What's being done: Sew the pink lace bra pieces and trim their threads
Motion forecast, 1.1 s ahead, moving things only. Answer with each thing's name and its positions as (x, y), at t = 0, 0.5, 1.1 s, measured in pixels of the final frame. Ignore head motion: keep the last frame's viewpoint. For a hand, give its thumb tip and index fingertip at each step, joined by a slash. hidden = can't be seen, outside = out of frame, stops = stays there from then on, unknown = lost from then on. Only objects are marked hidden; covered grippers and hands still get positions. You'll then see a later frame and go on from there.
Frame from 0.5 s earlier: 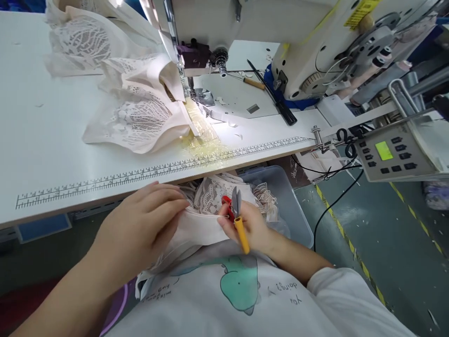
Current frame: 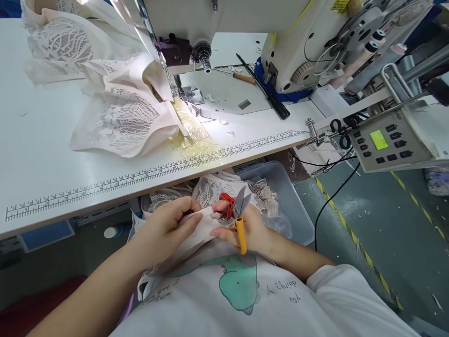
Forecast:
pink lace bra piece: (191, 240) (181, 240) (184, 240)
scissors with yellow and red handles: (239, 218) (233, 216) (237, 208)
left hand: (200, 211)/(195, 223) (192, 206)/(183, 216) (198, 204)/(194, 212)
right hand: (211, 233)/(217, 214) (207, 218)/(219, 221) (206, 215)/(221, 211)

